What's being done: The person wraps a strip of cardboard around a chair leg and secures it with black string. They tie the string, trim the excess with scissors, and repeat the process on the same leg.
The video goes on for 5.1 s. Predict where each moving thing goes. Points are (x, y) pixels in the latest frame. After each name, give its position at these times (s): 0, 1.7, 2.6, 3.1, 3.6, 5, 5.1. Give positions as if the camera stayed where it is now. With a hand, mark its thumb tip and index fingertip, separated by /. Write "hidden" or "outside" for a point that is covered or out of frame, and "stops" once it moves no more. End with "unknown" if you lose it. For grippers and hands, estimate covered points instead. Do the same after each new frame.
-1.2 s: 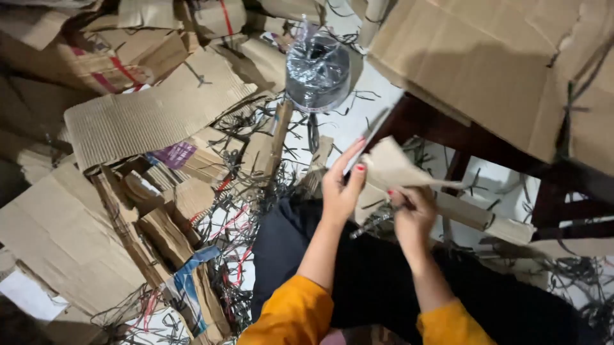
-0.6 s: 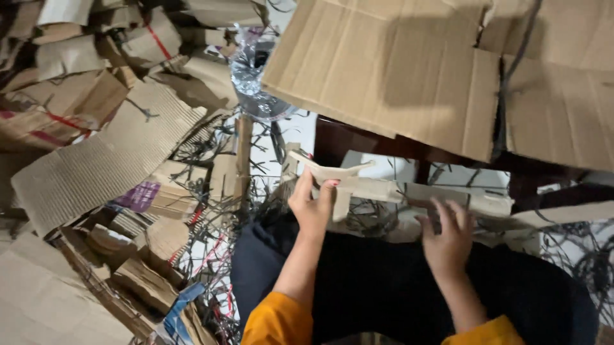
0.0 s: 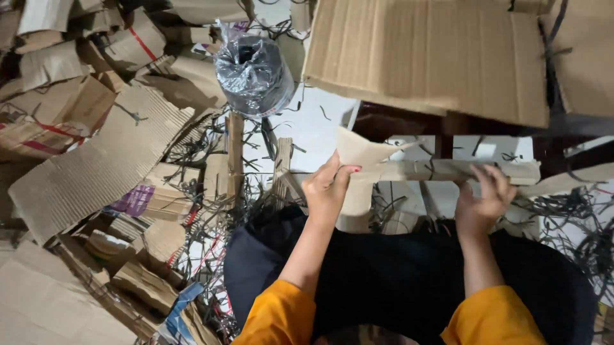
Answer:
small brown cardboard strip: (361, 163) (362, 148) (413, 174) (414, 175) (390, 208) (425, 175) (427, 173)
length of black string: hidden (391, 206) hidden hidden hidden (477, 239) (482, 223)
left hand: (350, 167)/(340, 149) (351, 154)/(343, 140) (389, 186)/(380, 175) (389, 188)/(379, 167) (374, 185)/(374, 166) (420, 187)/(404, 152) (420, 185)/(405, 151)
right hand: (466, 185)/(471, 166) (375, 240)/(383, 244) (416, 222)/(429, 208) (429, 192)/(449, 191) (404, 236)/(404, 240) (509, 237)/(490, 224) (526, 228)/(513, 212)

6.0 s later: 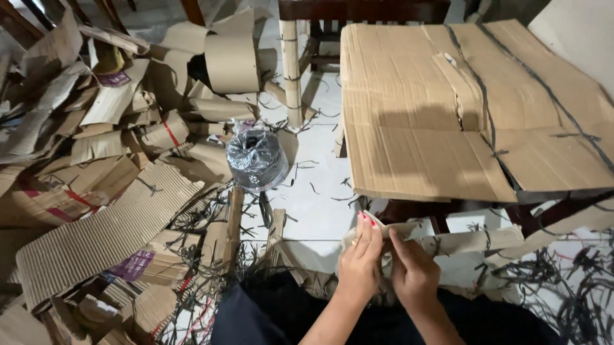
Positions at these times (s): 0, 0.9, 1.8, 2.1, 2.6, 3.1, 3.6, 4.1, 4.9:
small brown cardboard strip: (389, 230) (389, 229) (385, 235) (389, 234) (386, 237) (387, 230) (388, 231) (388, 239) (379, 245)
length of black string: (387, 251) (384, 254) (363, 256) (368, 245) (379, 263) (369, 276) (423, 272) (390, 256) (461, 264)
left hand: (374, 245)/(378, 223) (373, 246)/(377, 221) (371, 225)/(370, 223) (371, 227)/(368, 222) (379, 247)/(378, 229) (384, 241)/(382, 227) (387, 240)/(372, 244) (382, 264)/(385, 254) (384, 249)/(366, 234)
right hand: (399, 251)/(393, 230) (396, 254)/(386, 227) (394, 263)/(387, 235) (384, 256)/(385, 233) (382, 259)/(390, 235) (390, 267)/(392, 230) (453, 286)/(442, 285) (401, 274)/(397, 263) (491, 289)/(496, 280)

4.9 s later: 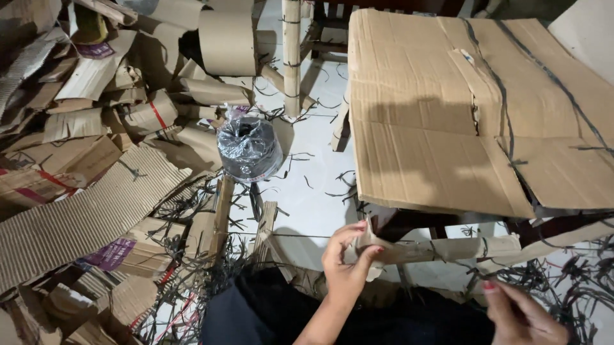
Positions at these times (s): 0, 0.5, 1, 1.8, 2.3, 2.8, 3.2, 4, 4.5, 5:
small brown cardboard strip: (376, 245) (375, 251) (377, 256) (373, 247) (370, 242) (363, 256) (380, 244) (375, 241) stops
length of black string: (459, 266) (446, 251) (402, 238) (396, 254) (403, 255) (343, 238) (361, 253) (388, 261) (372, 271) (374, 262)
left hand: (380, 250)/(363, 234) (383, 259)/(362, 239) (371, 247)/(360, 227) (370, 246)/(341, 211) (354, 247)/(341, 234) (328, 245)/(335, 243) (364, 267)/(370, 274) (361, 258)/(366, 259) (367, 267)/(374, 265) (365, 266)/(368, 262)
right hand: (488, 294)/(494, 284) (463, 272)/(468, 262) (416, 231)/(414, 228) (381, 263)/(405, 247) (373, 248)/(406, 251) (375, 245)/(411, 246) (374, 244)/(413, 240) (400, 278)/(401, 269) (374, 280)/(377, 273) (381, 274)/(378, 269)

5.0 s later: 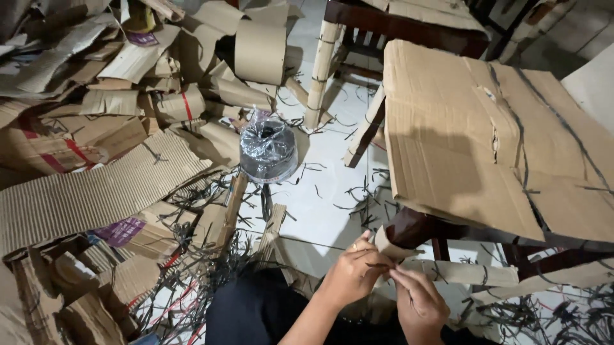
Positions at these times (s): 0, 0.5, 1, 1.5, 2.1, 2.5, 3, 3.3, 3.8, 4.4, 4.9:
length of black string: (391, 267) (387, 270) (380, 263) (383, 263) (380, 256) (380, 257) (388, 257) (389, 266) (387, 271) (380, 267) (380, 262)
left hand: (384, 270)/(388, 265) (382, 263)/(382, 264) (377, 262)/(375, 259) (381, 277)/(382, 269) (367, 255)/(363, 258) (365, 255)/(361, 255) (379, 263)/(380, 259) (378, 263)/(382, 264) (369, 257)/(373, 258) (373, 259)/(379, 260) (372, 262)/(374, 262)
right hand: (395, 281)/(393, 275) (396, 287)/(387, 272) (389, 282)/(384, 267) (391, 279)/(387, 270) (403, 269)/(404, 265) (409, 265)/(410, 261) (407, 263)/(408, 258) (397, 279)/(398, 274) (397, 286)/(398, 283) (382, 268)/(385, 267) (385, 268)/(386, 263)

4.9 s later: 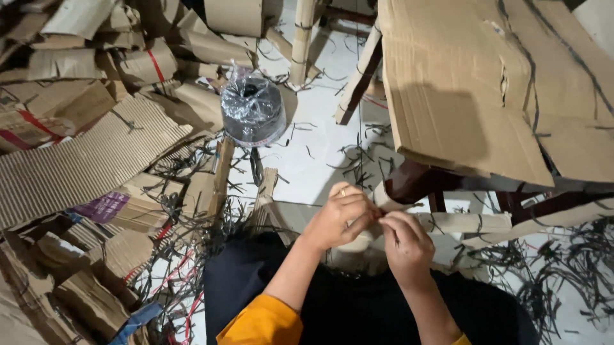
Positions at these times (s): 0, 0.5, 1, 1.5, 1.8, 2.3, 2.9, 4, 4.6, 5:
length of black string: (379, 217) (375, 212) (374, 208) (375, 212) (378, 212) (371, 219) (375, 217) (364, 227) (364, 220) (361, 221)
black-handled scissors: hidden hidden hidden hidden hidden hidden hidden (400, 258) (387, 253) (401, 300)
left hand: (370, 218)/(373, 218) (371, 218)/(364, 195) (371, 212)/(355, 207) (374, 219)/(364, 214) (373, 221)/(377, 213) (366, 223)/(368, 219) (365, 214)/(360, 210) (370, 238)/(373, 237) (365, 232)/(364, 242) (353, 229)/(362, 236)
right hand: (383, 222)/(384, 218) (386, 212)/(378, 207) (385, 214)/(380, 211) (382, 227)/(379, 218) (382, 223)/(378, 216) (376, 230)/(375, 223) (397, 232)/(398, 228) (407, 264)/(410, 270) (387, 261)/(392, 273) (411, 326)/(407, 331)

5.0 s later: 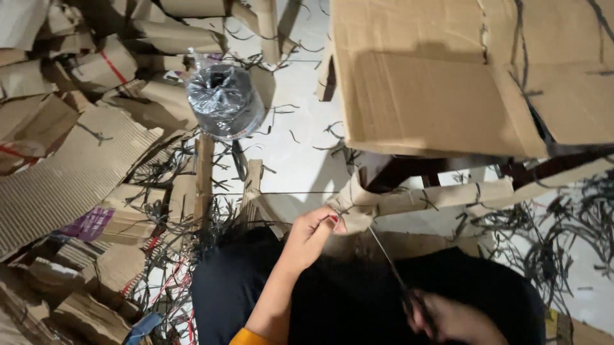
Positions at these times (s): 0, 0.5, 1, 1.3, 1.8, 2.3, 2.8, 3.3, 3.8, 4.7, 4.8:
length of black string: (342, 210) (347, 215) (344, 218) (349, 208) (350, 194) stops
black-handled scissors: (400, 282) (378, 256) (381, 253) (380, 253) (379, 266) (351, 264) hidden hidden hidden hidden hidden
second black string piece: hidden hidden hidden hidden hidden hidden hidden (262, 221) (281, 212) (338, 257) (352, 260)
left hand: (331, 222)/(342, 228) (332, 228)/(343, 232) (331, 235)/(336, 241) (329, 235)/(329, 245) (311, 233)/(311, 233) (299, 242)/(298, 241) (292, 246)/(287, 243) (302, 255)/(297, 248) (298, 254)/(297, 258) (315, 242)/(314, 246) (332, 245)/(329, 250)
right hand: (411, 307)/(408, 312) (392, 272)/(382, 284) (409, 283)/(392, 289) (396, 280)/(386, 289) (402, 294)/(396, 302) (364, 282)/(373, 281) (317, 261)/(315, 254) (263, 222)/(261, 217) (278, 197)/(276, 198) (361, 272)/(360, 270) (376, 274)/(377, 277)

